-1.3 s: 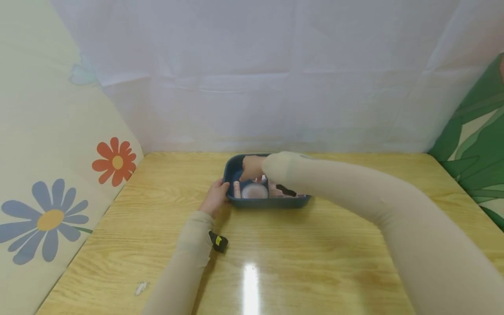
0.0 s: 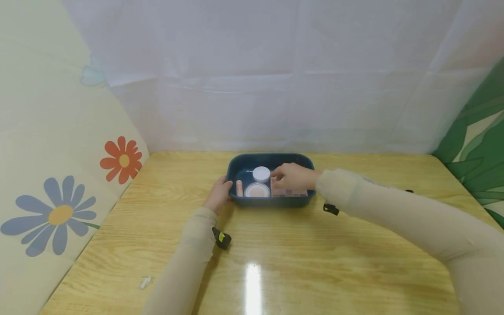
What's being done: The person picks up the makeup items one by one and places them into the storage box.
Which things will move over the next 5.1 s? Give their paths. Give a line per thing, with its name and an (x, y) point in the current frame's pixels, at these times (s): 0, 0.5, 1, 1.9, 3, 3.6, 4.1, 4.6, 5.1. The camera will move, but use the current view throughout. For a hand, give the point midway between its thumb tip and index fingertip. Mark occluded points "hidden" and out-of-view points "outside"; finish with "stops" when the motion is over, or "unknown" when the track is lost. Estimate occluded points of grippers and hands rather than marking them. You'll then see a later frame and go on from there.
right hand: (273, 180) (278, 181) (283, 182) (294, 182) (305, 183) (311, 182) (318, 183) (325, 184) (330, 185)

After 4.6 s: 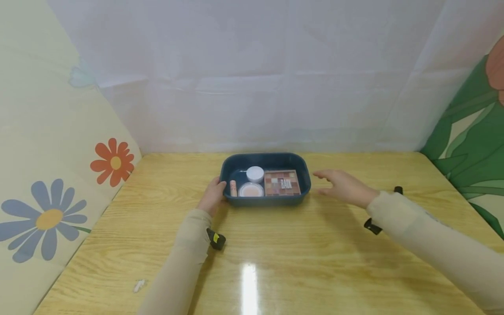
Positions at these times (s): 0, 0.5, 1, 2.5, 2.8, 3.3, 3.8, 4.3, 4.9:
right hand: (318, 182) (322, 184) (329, 185) (345, 192) (347, 193) (351, 193) (355, 196) (358, 198) (367, 197)

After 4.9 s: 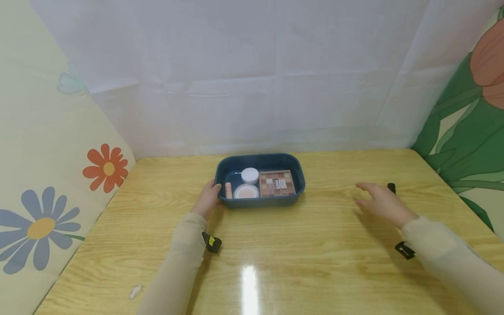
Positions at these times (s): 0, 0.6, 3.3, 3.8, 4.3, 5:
black cosmetic tube: (391, 189) (391, 189) hidden hidden hidden (375, 185)

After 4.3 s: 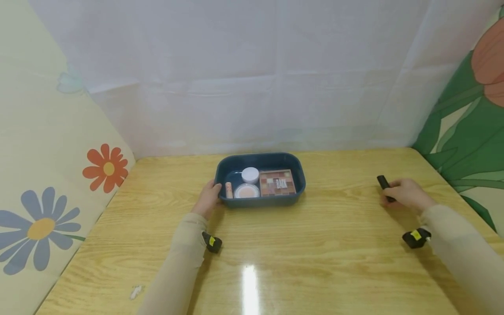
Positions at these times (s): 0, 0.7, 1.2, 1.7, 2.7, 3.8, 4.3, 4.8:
black cosmetic tube: hidden (377, 184) (368, 183) (357, 183) (344, 180) (329, 179) (322, 177) (315, 175)

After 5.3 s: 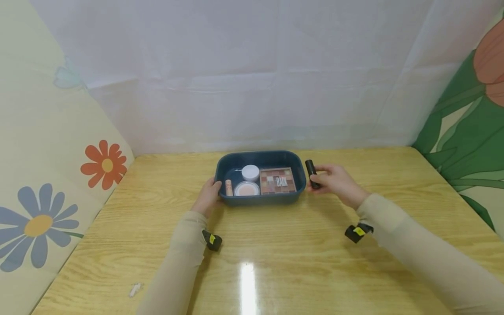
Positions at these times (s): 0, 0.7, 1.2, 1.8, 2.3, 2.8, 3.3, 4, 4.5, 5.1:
black cosmetic tube: (313, 174) (307, 175) (304, 174) (299, 174) (291, 172) (285, 172) (279, 172) (271, 173) (264, 173) (258, 168)
right hand: (315, 173) (309, 173) (306, 173) (301, 172) (293, 170) (288, 169) (281, 171) (272, 174) (264, 180) (259, 170)

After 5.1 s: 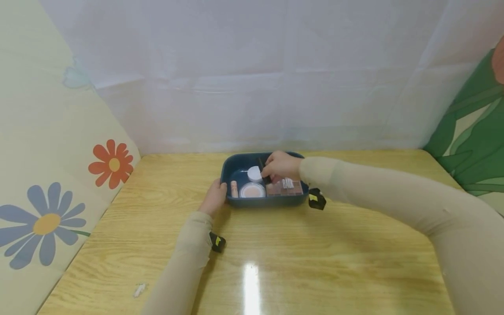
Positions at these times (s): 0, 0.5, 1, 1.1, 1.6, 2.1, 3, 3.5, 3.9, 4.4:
black cosmetic tube: (264, 170) (256, 170) (252, 168) (250, 168) (242, 170) (238, 175) (237, 181) stops
right hand: (265, 172) (258, 175) (253, 171) (251, 171) (243, 177) (238, 172) (238, 175) (238, 179) (240, 177) (251, 163)

